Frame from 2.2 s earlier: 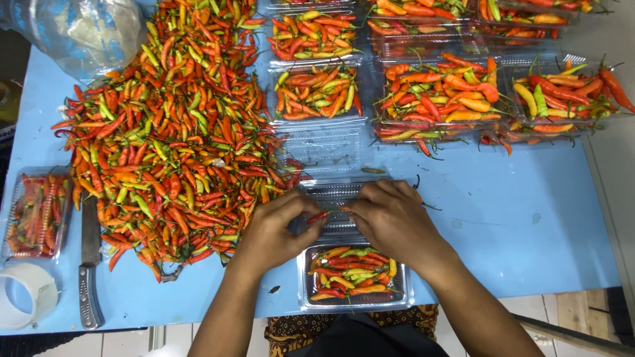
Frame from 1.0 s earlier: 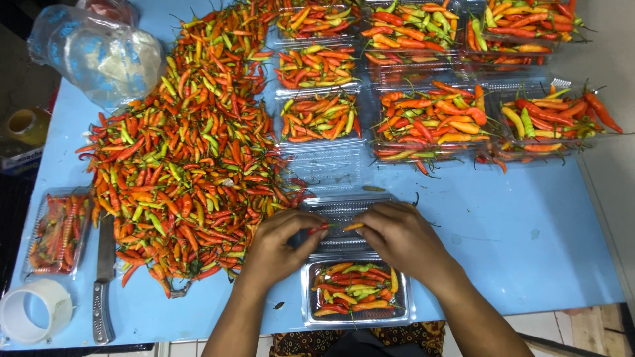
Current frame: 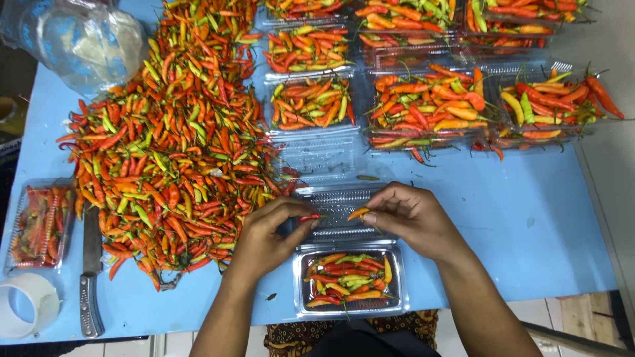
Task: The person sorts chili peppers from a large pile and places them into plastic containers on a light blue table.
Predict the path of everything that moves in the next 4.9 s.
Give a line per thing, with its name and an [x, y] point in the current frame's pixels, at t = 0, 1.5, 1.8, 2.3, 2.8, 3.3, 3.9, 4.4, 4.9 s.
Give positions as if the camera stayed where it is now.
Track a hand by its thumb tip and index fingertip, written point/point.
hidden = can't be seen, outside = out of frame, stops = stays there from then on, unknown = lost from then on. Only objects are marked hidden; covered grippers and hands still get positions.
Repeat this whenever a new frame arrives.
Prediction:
small orange chili pepper: hidden [368, 215] [368, 217] [361, 217] [346, 214] [340, 214] [337, 219] [336, 229] hidden
small red-orange chili pepper: hidden hidden hidden hidden [369, 216] [374, 219] [374, 216] [375, 228] hidden
left hand: [314, 221]/[311, 216] [328, 259]/[326, 249] [351, 222]/[360, 218] [349, 218]/[351, 222] [341, 219]/[349, 216] [334, 220]/[344, 212] [330, 225]/[336, 213] [324, 235]/[332, 223] [344, 268]/[344, 265]
right hand: [369, 219]/[367, 209] [381, 232]/[376, 226] [377, 223]/[378, 222] [367, 217]/[365, 217] [377, 214]/[367, 219] [374, 225]/[365, 211] [380, 225]/[374, 207] [380, 238]/[374, 222] [379, 280]/[377, 268]

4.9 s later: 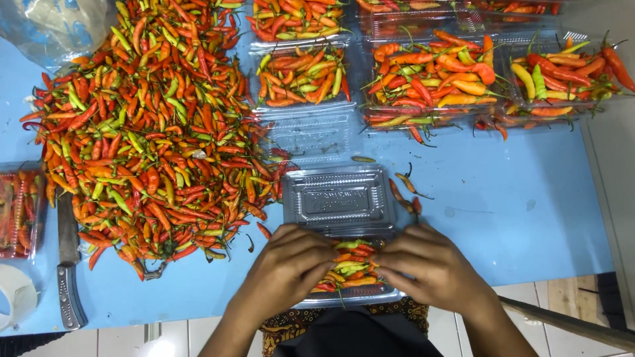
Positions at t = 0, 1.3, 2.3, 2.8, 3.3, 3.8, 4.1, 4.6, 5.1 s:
plump red-orange chili pepper: hidden hidden [201, 112] [150, 109] [165, 120] [162, 120] [160, 120] stops
left hand: [337, 262]/[338, 258] [328, 263]/[330, 246] [201, 131]/[193, 123] [151, 128]/[144, 121] [163, 137]/[155, 128] [160, 138]/[154, 128] [160, 137]/[154, 128] [160, 138]/[154, 130] [158, 133]/[151, 126]
right hand: [374, 272]/[372, 260] [376, 275]/[372, 266] [221, 118]/[215, 113] [208, 112]/[203, 99] [210, 106]/[211, 94] [203, 120]/[198, 89] [209, 120]/[196, 85] [213, 105]/[192, 82] [215, 114]/[206, 100]

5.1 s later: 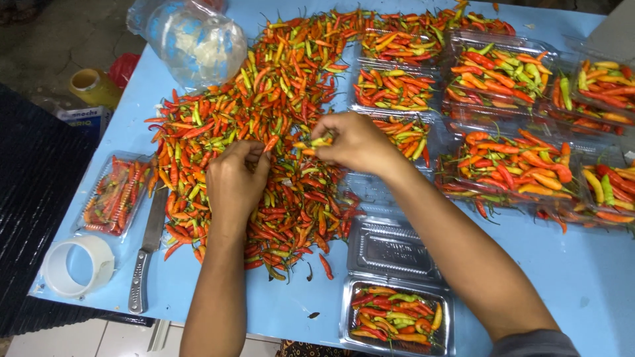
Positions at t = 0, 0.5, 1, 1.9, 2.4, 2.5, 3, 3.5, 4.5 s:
plump red-orange chili pepper: [270, 145] [388, 235] [391, 247] [386, 239] [390, 238] [389, 240] [386, 241] [387, 248] hidden
small bunch of mixed chili peppers: [314, 145] [412, 257] [419, 253] hidden hidden hidden hidden hidden hidden
light green chili pepper: hidden hidden hidden [411, 253] [427, 252] [425, 255] [430, 260] [417, 284] hidden
left hand: [266, 157]/[263, 150] [376, 237]/[382, 233] [384, 248]/[382, 248] [374, 241]/[382, 237] [382, 239]/[388, 239] [381, 236]/[386, 236] [379, 232]/[372, 236] [382, 240]/[370, 246] [401, 311]/[402, 302]
right hand: [320, 152]/[314, 140] [416, 261]/[402, 251] [432, 267]/[426, 248] [428, 257]/[419, 248] [445, 250]/[438, 256] [447, 249]/[440, 260] [448, 246]/[449, 269] [437, 289]/[431, 285] [426, 332]/[425, 320]

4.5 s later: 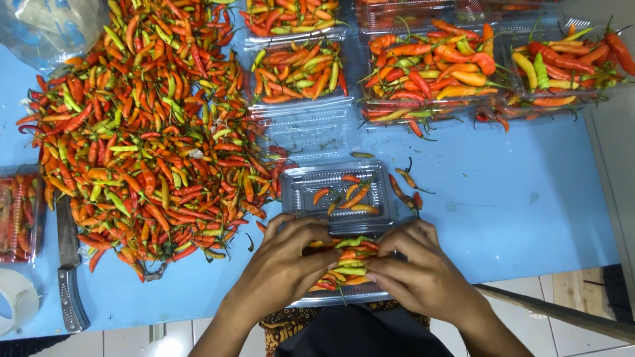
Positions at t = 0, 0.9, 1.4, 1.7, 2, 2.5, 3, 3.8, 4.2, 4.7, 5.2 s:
yellow chili pepper: [364, 208] [362, 208] [363, 205] [365, 203] [366, 203] [376, 205] [393, 202] [393, 201] [385, 231] [387, 265] hidden
orange chili pepper: [355, 198] [355, 198] [355, 198] [355, 198] [355, 198] [355, 198] [360, 192] [356, 194] [341, 238] [367, 251] hidden
left hand: [337, 264]/[338, 254] [348, 211]/[344, 208] [352, 212]/[344, 204] [353, 211]/[342, 207] [353, 213]/[341, 207] [353, 210]/[343, 207] [361, 208]/[351, 200] [344, 203]/[343, 211] [325, 244]/[325, 250] [360, 263]/[349, 266] [385, 285]/[372, 283]
right hand: [367, 277]/[365, 265] [368, 211]/[373, 209] [367, 209]/[375, 206] [368, 207]/[377, 205] [370, 207]/[378, 206] [379, 208]/[379, 205] [396, 209]/[389, 192] [404, 201]/[399, 207] [390, 236]/[390, 229] [380, 271]/[394, 280] [391, 276]/[386, 264]

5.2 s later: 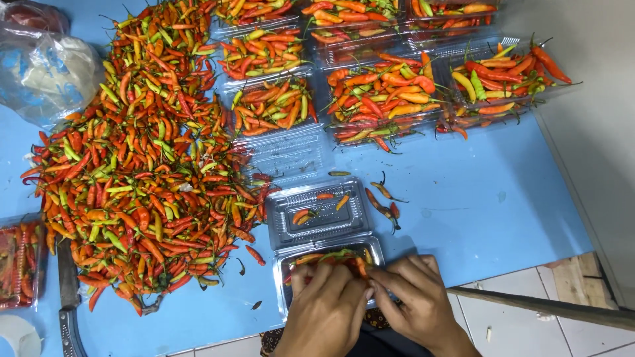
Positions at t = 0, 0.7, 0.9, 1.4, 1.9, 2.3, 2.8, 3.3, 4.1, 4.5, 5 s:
tiny red chili pepper: [324, 196] [324, 196] hidden hidden hidden hidden [321, 246] hidden hidden hidden hidden
tiny orange chili pepper: [342, 202] [341, 208] [343, 210] [349, 215] [352, 214] [346, 216] [353, 250] [368, 258] [365, 266] hidden hidden
left hand: [369, 289]/[358, 288] [321, 212]/[324, 208] [319, 211]/[324, 202] [322, 218]/[331, 213] [324, 214]/[329, 212] [315, 216]/[321, 213] [320, 253]/[322, 247] [332, 274]/[335, 272] [348, 284]/[349, 270] [301, 224]/[303, 214] [305, 224]/[310, 220]
right hand: [374, 280]/[368, 269] [350, 209]/[347, 211] [352, 211]/[352, 213] [355, 216]/[358, 215] [350, 213]/[363, 220] [350, 220]/[356, 219] [366, 255]/[362, 251] [376, 268]/[381, 264] [367, 278]/[369, 265] [352, 260]/[354, 241] [333, 226]/[329, 220]

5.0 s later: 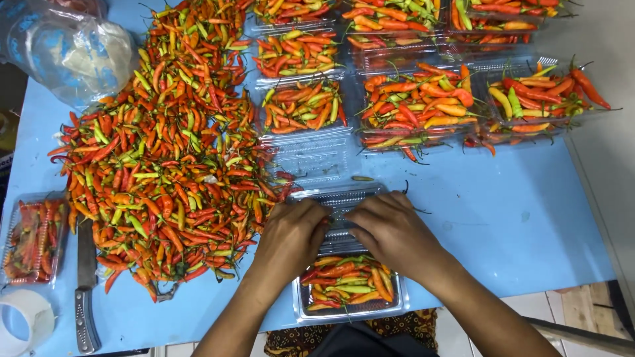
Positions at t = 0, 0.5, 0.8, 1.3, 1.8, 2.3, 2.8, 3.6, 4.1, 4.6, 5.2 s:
stubby orange chili pepper: [313, 215] [304, 214] [303, 221] [313, 235] hidden hidden hidden hidden hidden hidden hidden
small olive-yellow chili pepper: [318, 223] [315, 224] [334, 217] [367, 205] [400, 193] hidden hidden hidden hidden hidden hidden
left hand: [324, 225]/[330, 222] [306, 224]/[301, 205] [301, 226]/[299, 204] [314, 246]/[310, 223] [313, 301]/[317, 305] [308, 305]/[316, 303] [243, 236]/[238, 224] [211, 198]/[198, 193] [207, 195]/[196, 195] [207, 197]/[195, 194] [210, 198]/[202, 193]
right hand: [352, 230]/[348, 224] [332, 227]/[328, 222] [324, 232]/[323, 232] [338, 223]/[337, 225] [414, 204]/[410, 202] [403, 211]/[401, 204] [360, 224]/[362, 209] [236, 154]/[222, 153] [195, 142]/[192, 130] [173, 149]/[170, 124] [172, 160]/[167, 111]

